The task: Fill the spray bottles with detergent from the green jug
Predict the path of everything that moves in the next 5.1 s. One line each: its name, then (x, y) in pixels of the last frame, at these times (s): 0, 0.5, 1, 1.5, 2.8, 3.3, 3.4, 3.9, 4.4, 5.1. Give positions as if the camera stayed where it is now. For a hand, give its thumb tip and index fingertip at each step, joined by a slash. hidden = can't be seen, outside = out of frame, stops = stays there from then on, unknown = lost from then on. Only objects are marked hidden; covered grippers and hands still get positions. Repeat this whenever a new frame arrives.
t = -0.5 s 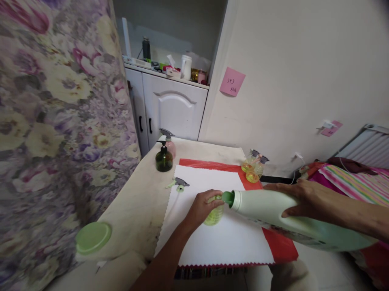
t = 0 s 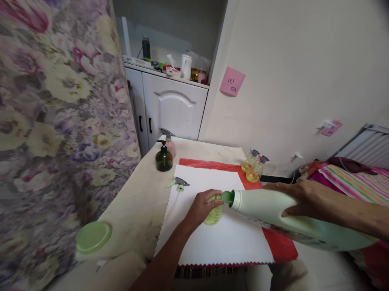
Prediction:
pale green detergent jug: (292, 217) (292, 217) (292, 217) (292, 217) hidden (276, 208) (266, 192) (227, 168) stops
yellow-green spray bottle: (213, 213) (213, 213) (213, 213) (213, 213) (212, 212) (215, 210) (215, 209) (214, 205) stops
left hand: (224, 201)/(225, 197) (224, 201)/(226, 197) (223, 201)/(226, 196) (223, 202)/(225, 197) (221, 199)/(223, 195) (221, 200)/(224, 195) (220, 200)/(224, 195) (216, 203)/(220, 192) (218, 201)/(220, 193) (217, 198)/(217, 190)

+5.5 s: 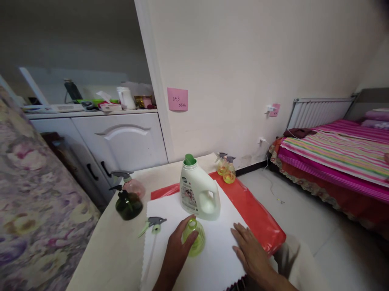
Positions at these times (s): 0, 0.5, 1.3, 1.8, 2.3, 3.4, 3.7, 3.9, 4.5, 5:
grey trigger spray head: (156, 223) (156, 223) (156, 224) (157, 225) (155, 217) (159, 203) (187, 204) (187, 210) (187, 217) (189, 218)
left hand: (195, 230)/(194, 217) (195, 233)/(193, 218) (156, 228)/(162, 224) (161, 230)/(158, 231) (157, 222)/(156, 224) (171, 210)/(165, 203) (194, 216)/(187, 207) (194, 222)/(188, 213) (196, 229)/(191, 219) (198, 228)/(193, 220)
right hand: (236, 247)/(232, 230) (239, 248)/(235, 231) (195, 263)/(202, 225) (196, 258)/(200, 227) stops

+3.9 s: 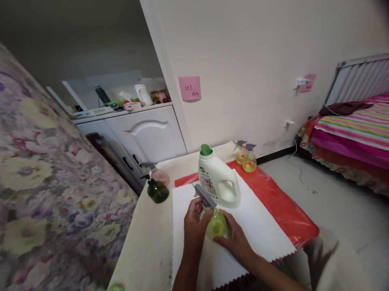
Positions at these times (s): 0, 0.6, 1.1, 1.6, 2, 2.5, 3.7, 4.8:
yellow-green spray bottle: (216, 226) (217, 226) (217, 226) (217, 228) (219, 230) (220, 241) (222, 245) (218, 240)
grey trigger spray head: (205, 196) (207, 203) (209, 203) (208, 204) (207, 202) (206, 205) (197, 208) (197, 206)
left hand: (212, 208)/(206, 200) (215, 214)/(210, 205) (216, 214)/(212, 206) (215, 214)/(212, 205) (216, 214)/(212, 206) (211, 217)/(212, 208) (205, 218)/(206, 210) (207, 217)/(206, 208)
right hand: (217, 238)/(219, 210) (217, 238)/(220, 211) (217, 238)/(220, 211) (217, 239)/(218, 210) (219, 244)/(219, 215) (222, 258)/(220, 224) (233, 227)/(213, 237) (228, 224)/(208, 238)

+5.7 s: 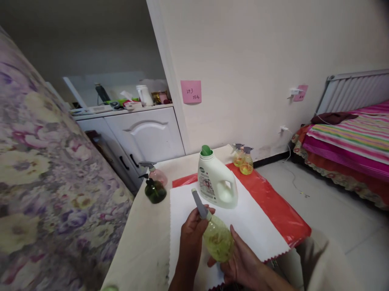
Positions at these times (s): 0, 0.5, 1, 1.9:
yellow-green spray bottle: (218, 238) (218, 238) (219, 241) (219, 229)
grey trigger spray head: (201, 205) (198, 205) (202, 207) (208, 206)
right hand: (229, 227)/(210, 241) (228, 227)/(212, 240) (228, 226)/(211, 241) (218, 242)/(219, 214)

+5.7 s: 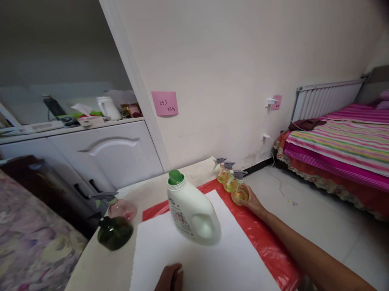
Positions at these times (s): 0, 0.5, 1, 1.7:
right hand: (237, 200)/(240, 184) (238, 201)/(241, 183) (251, 219)/(250, 205) (242, 287)/(233, 269)

